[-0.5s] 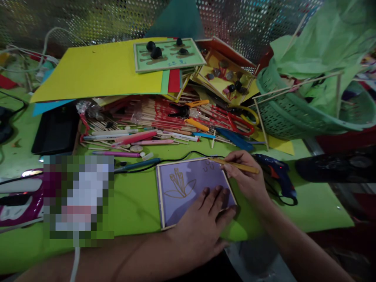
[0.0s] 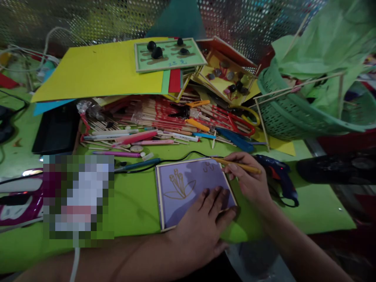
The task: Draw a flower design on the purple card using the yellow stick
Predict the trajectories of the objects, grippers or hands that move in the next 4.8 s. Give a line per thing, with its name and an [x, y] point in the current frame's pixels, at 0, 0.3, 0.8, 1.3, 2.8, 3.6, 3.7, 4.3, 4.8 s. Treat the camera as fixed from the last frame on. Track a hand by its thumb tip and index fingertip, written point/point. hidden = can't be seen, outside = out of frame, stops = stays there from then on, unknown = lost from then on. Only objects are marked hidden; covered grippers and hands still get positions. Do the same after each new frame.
yellow pen-like stick: [239, 165] [235, 170] [232, 171] [232, 171] [231, 171] [230, 171] [230, 171] [230, 173] [230, 175]
right hand: [227, 163]/[226, 160] [223, 168]/[223, 166] [222, 169]/[226, 170] [222, 169]/[226, 170] [221, 169]/[225, 170] [221, 169]/[223, 170] [221, 169]/[224, 171] [221, 171]/[224, 172] [220, 173]/[224, 174]

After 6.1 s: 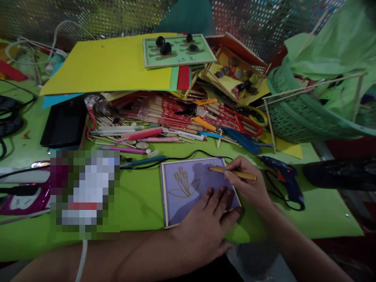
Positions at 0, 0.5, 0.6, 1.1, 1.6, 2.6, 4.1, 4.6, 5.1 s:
yellow pen-like stick: [234, 173] [235, 174] [235, 174] [234, 173] [241, 168] [237, 167] [235, 167] [236, 168] [242, 167]
right hand: [225, 171]/[228, 172] [226, 172]/[229, 173] [226, 172]/[229, 173] [225, 171]/[228, 172] [232, 164]/[235, 166] [228, 164]/[233, 166] [226, 164]/[229, 165] [225, 165]/[231, 168] [232, 163]/[236, 166]

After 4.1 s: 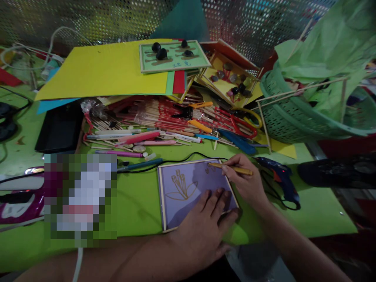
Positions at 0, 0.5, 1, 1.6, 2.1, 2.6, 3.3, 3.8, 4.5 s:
yellow pen-like stick: [231, 168] [232, 169] [238, 169] [239, 169] [237, 170] [238, 172] [235, 170] [237, 171] [239, 171]
right hand: [222, 165]/[226, 167] [222, 167]/[228, 169] [229, 165]/[233, 168] [230, 165]/[234, 169] [229, 166]/[233, 170] [228, 168]/[233, 173] [227, 167]/[231, 170] [228, 167]/[233, 171] [231, 166]/[234, 170]

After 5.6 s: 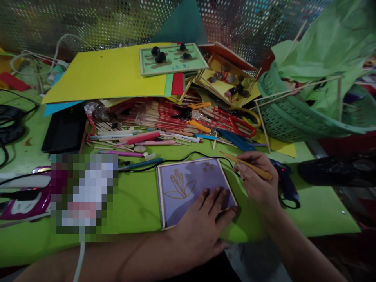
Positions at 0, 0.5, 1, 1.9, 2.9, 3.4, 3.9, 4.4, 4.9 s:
yellow pen-like stick: [248, 165] [247, 169] [231, 170] stops
right hand: [237, 163]/[241, 158] [237, 167]/[239, 162] [220, 167]/[225, 168] stops

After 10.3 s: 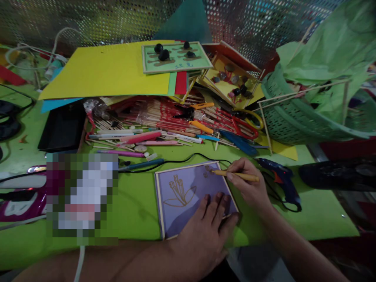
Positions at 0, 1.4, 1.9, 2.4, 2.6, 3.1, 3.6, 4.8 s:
yellow pen-like stick: [236, 175] [229, 178] [230, 178] [232, 177] [232, 177] [230, 177] stops
right hand: [226, 172]/[231, 173] [220, 176]/[223, 176] [221, 175]/[225, 176] [223, 174]/[228, 175] [222, 175]/[227, 175] [221, 175]/[225, 175] [222, 175]/[226, 175] [220, 178]/[223, 177]

